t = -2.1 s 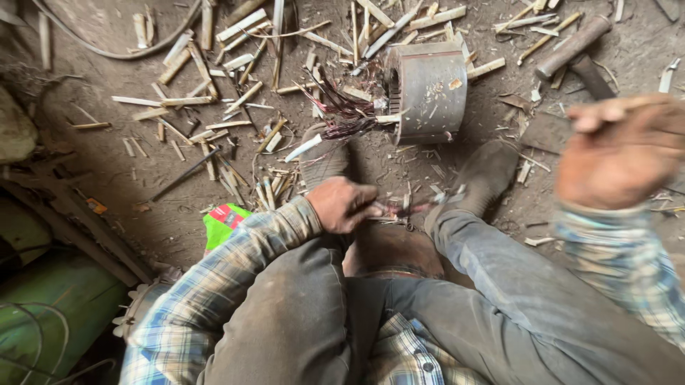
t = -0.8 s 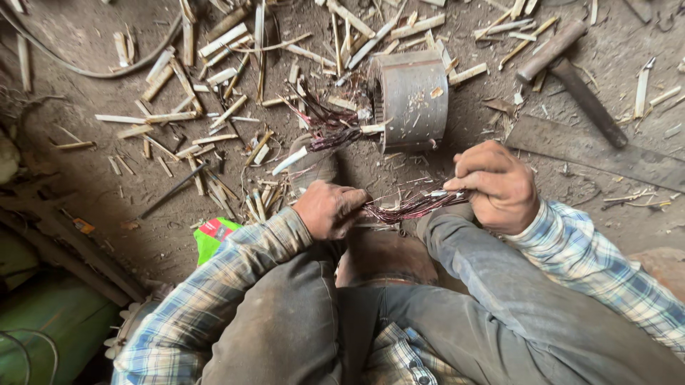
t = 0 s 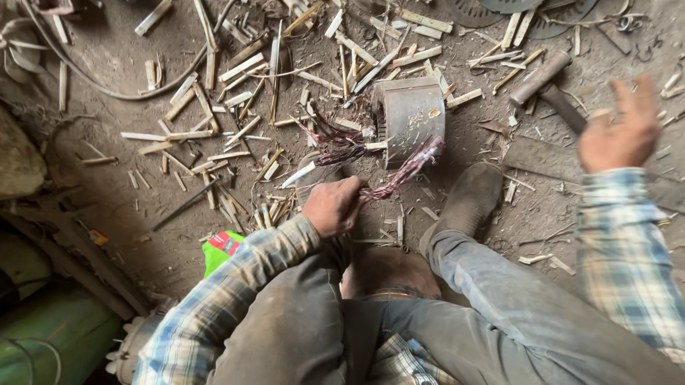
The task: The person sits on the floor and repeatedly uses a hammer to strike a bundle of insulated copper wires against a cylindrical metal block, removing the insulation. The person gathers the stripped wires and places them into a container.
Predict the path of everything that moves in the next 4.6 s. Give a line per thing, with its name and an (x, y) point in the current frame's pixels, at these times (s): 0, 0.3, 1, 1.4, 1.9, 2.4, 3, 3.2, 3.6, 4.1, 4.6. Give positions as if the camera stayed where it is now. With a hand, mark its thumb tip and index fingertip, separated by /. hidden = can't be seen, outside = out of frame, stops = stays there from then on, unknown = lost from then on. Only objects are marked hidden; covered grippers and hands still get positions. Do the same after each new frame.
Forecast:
bundle of reddish copper wires: (398, 178) (398, 165) (405, 148) (403, 151) (407, 150) (410, 144) (410, 144) (409, 140) (409, 135) (408, 126) (403, 136)
metal hammer with dark handle: (557, 98) (552, 96) (539, 133) (435, 157) (455, 181) (454, 154) (463, 154) (478, 142) (482, 153) (460, 140) (481, 147)
left hand: (364, 199)/(355, 192) (359, 190)/(355, 179) (369, 181)/(364, 174) (362, 176)/(364, 169) (368, 172)/(366, 168) (372, 176)/(373, 162) (366, 170)/(373, 157) (368, 172)/(366, 162) (384, 170)/(384, 167) (385, 155)/(375, 158) (380, 164)/(369, 162)
right hand: (592, 119)/(623, 89) (550, 136)/(579, 103) (549, 135)/(557, 118) (469, 170)/(470, 132) (479, 168)/(485, 134) (489, 164)/(499, 121) (488, 157)/(498, 119) (484, 154)/(507, 110) (490, 166)/(511, 121) (479, 167)/(497, 124) (485, 152)/(500, 112)

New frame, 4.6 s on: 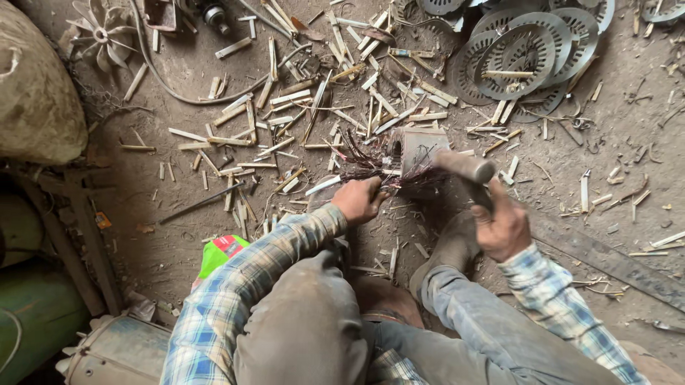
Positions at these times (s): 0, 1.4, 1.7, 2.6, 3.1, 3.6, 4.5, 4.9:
bundle of reddish copper wires: (409, 174) outside (453, 313) outside (622, 294) outside outside outside
metal hammer with dark handle: (474, 185) (620, 226) stops
left hand: (387, 194)/(377, 192) outside (475, 367)/(503, 354) outside (597, 301)/(575, 295) (668, 249)/(681, 238) outside outside
right hand: (477, 192)/(490, 162) outside (514, 373)/(510, 345) (673, 376)/(647, 346) outside (662, 265)/(641, 252) (627, 259)/(626, 264) (646, 346)/(639, 327)

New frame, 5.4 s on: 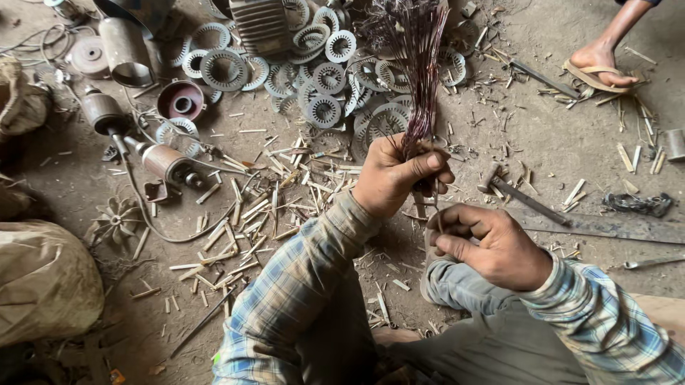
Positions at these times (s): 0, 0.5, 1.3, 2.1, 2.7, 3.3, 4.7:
bundle of reddish copper wires: (422, 107) (406, 113) (445, 134) (428, 162) (443, 166) (433, 157) (324, 117)
left hand: (437, 158)/(441, 156) (437, 148)/(437, 152) (444, 176)/(458, 173) (444, 201)/(442, 208) (448, 201)/(448, 216) (450, 194)/(450, 192) (365, 134)/(368, 146)
right hand: (443, 242)/(432, 235) (446, 210)/(444, 213) (470, 235)/(457, 237) (479, 222)/(474, 221) (464, 219)/(470, 213) (468, 227)/(455, 222) (484, 187)/(473, 190)

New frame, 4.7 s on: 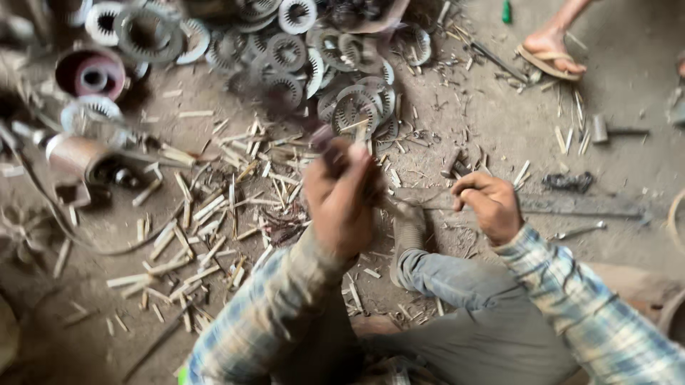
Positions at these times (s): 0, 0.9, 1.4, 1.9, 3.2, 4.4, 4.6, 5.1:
bundle of reddish copper wires: (316, 134) (357, 109) (377, 114) (388, 117) (442, 145) (405, 164) (397, 163) (353, 137)
left hand: (366, 155)/(369, 168) (384, 129)/(388, 152) (406, 142)/(410, 152) (417, 153)/(426, 142) (451, 180)/(456, 158) (416, 210)/(411, 209) (412, 211)/(409, 213) (375, 171)/(392, 164)
right hand: (464, 188)/(453, 191) (442, 210)/(437, 198) (432, 195)/(430, 184) (456, 185)/(448, 177) (458, 162)/(455, 158) (534, 204)/(513, 220) (546, 210)/(523, 222) (580, 165)/(554, 186)

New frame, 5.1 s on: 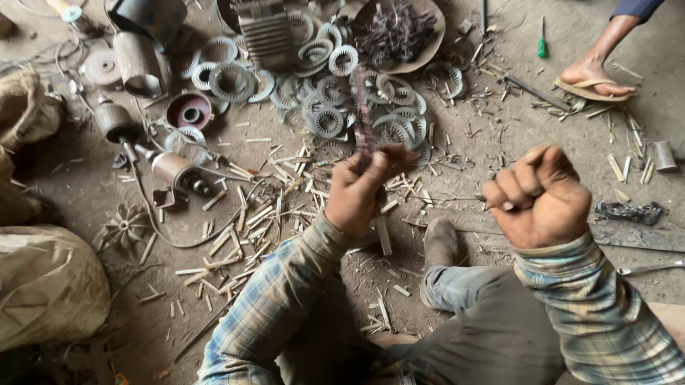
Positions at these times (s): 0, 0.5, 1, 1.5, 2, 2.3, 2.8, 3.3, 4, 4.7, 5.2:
bundle of reddish copper wires: (363, 134) (431, 182) (437, 187) (422, 180) (422, 175) (428, 180) (441, 186) (454, 201) (461, 255) (453, 222) (451, 227)
left hand: (380, 160)/(396, 157) (442, 221)/(454, 206) (436, 231)/(441, 228) (425, 222)/(425, 234) (434, 215)/(440, 220) (440, 216)/(445, 220) (447, 227)/(452, 224) (455, 247)/(461, 242) (456, 299)/(465, 290) (447, 268)/(450, 270) (444, 270)/(442, 278)
right hand: (563, 151)/(540, 171) (595, 136)/(572, 147) (462, 214)/(439, 202) (467, 221)/(468, 217) (460, 239)/(449, 238) (455, 224)/(460, 223) (466, 226)/(464, 217) (477, 222)/(477, 216) (577, 157)/(574, 158) (476, 244)/(474, 239) (477, 257)/(474, 251)

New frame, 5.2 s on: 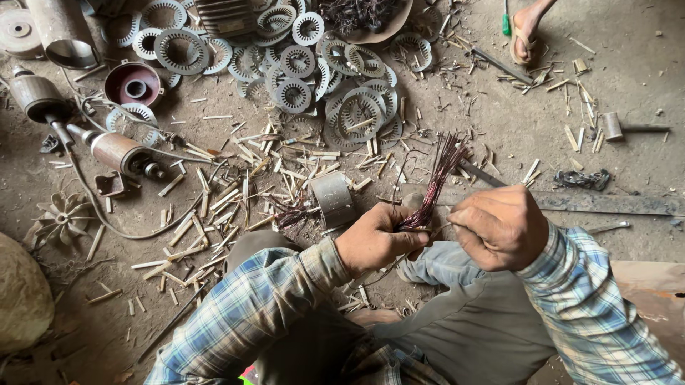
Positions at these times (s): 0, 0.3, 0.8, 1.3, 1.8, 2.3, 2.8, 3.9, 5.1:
bundle of reddish copper wires: (431, 196) (434, 198) (436, 240) (394, 178) (401, 175) (408, 180) (438, 187) (484, 187) (424, 150)
left hand: (426, 240)/(424, 248) (426, 246)/(428, 248) (422, 272)/(430, 270) (410, 212)/(418, 204) (410, 209)/(416, 206) (395, 215)/(402, 196) (415, 203)/(419, 180) (453, 202)/(451, 175) (414, 191)/(436, 177)
right hand: (460, 224)/(457, 217) (458, 222)/(468, 224) (508, 153)/(506, 161) (407, 223)/(411, 219) (434, 201)/(423, 202) (430, 208)/(421, 200) (435, 193)/(425, 182) (469, 177)/(470, 175) (500, 153)/(482, 148)

